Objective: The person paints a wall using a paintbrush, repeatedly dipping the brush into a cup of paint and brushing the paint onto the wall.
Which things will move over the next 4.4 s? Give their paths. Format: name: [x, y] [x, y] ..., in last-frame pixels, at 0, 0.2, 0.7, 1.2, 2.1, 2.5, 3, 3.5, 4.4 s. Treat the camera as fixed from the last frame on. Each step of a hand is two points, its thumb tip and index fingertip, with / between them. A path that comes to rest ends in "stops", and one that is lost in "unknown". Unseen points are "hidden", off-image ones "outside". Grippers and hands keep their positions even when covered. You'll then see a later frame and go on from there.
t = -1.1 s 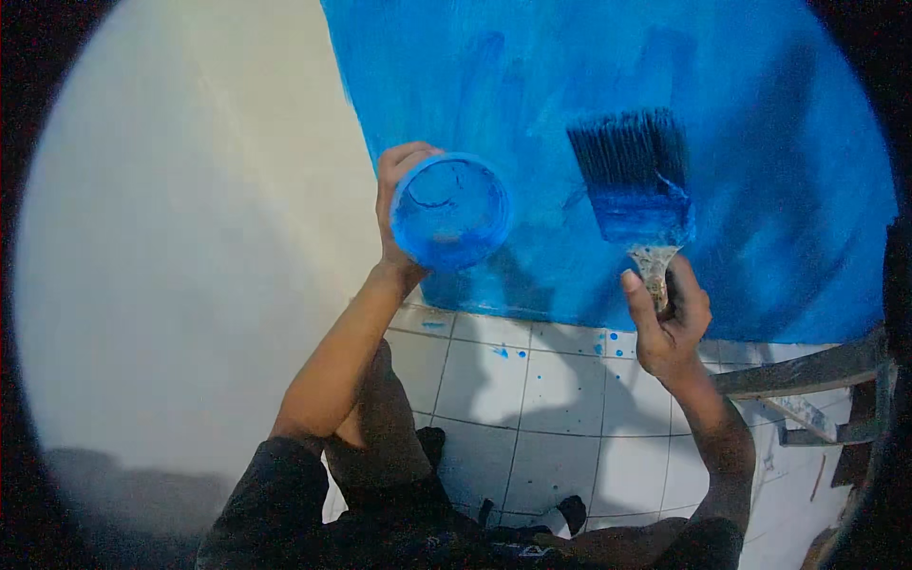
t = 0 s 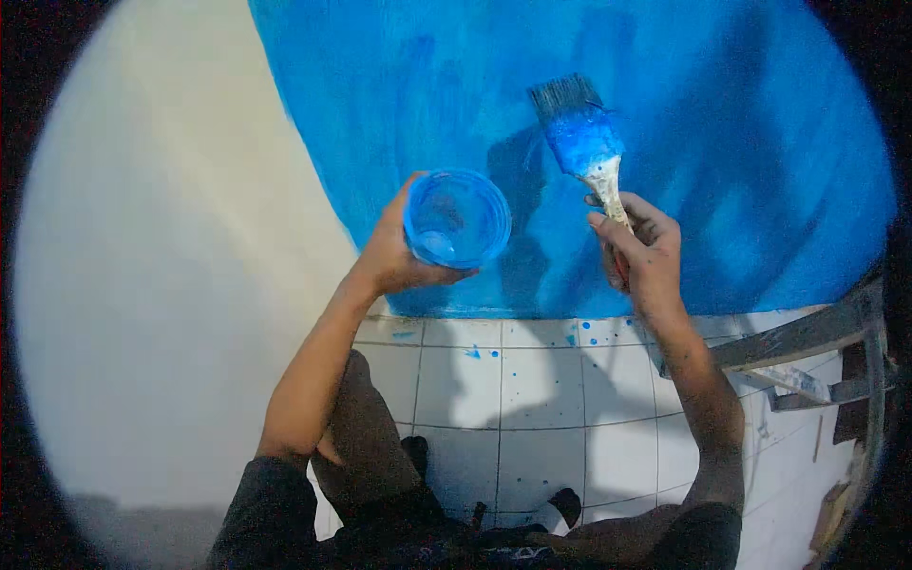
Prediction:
clear plastic cup with blue paint: [456, 221] [428, 235] [444, 202] [419, 207] [410, 215] [556, 403] [629, 419] [577, 459] [497, 398]
wide paintbrush with pale handle: [589, 154] [569, 159] [568, 164] [551, 176] [542, 190] [533, 201] [527, 210] [585, 325] [791, 67]
left hand: [467, 268]/[455, 201] [440, 270]/[481, 210] [422, 213]/[494, 166] [399, 219]/[466, 166] [412, 262]/[427, 182] [529, 419]/[584, 360] [604, 450]/[653, 375] [530, 468]/[602, 408] [476, 423]/[513, 358]
right hand: [593, 216]/[591, 207] [580, 224]/[577, 214] [584, 232]/[580, 218] [574, 241]/[572, 228] [562, 246]/[560, 244] [549, 246]/[548, 243] [557, 255]/[557, 241] [600, 328]/[603, 324] [796, 125]/[797, 75]

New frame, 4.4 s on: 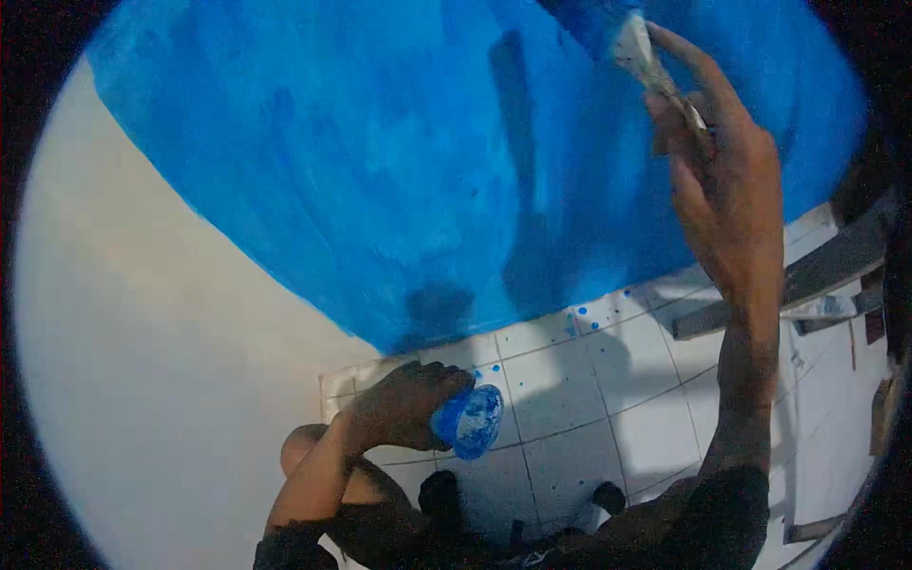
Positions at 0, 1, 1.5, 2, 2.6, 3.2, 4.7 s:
wide paintbrush with pale handle: [627, 40] [489, 243] [521, 230] [519, 234] [556, 81] [640, 99] [687, 48]
right hand: [650, 111]/[637, 45] [530, 301]/[514, 252] [554, 243]/[551, 219] [549, 246]/[549, 228] [566, 180]/[574, 151] [616, 189]/[624, 167] [648, 151]/[647, 110]

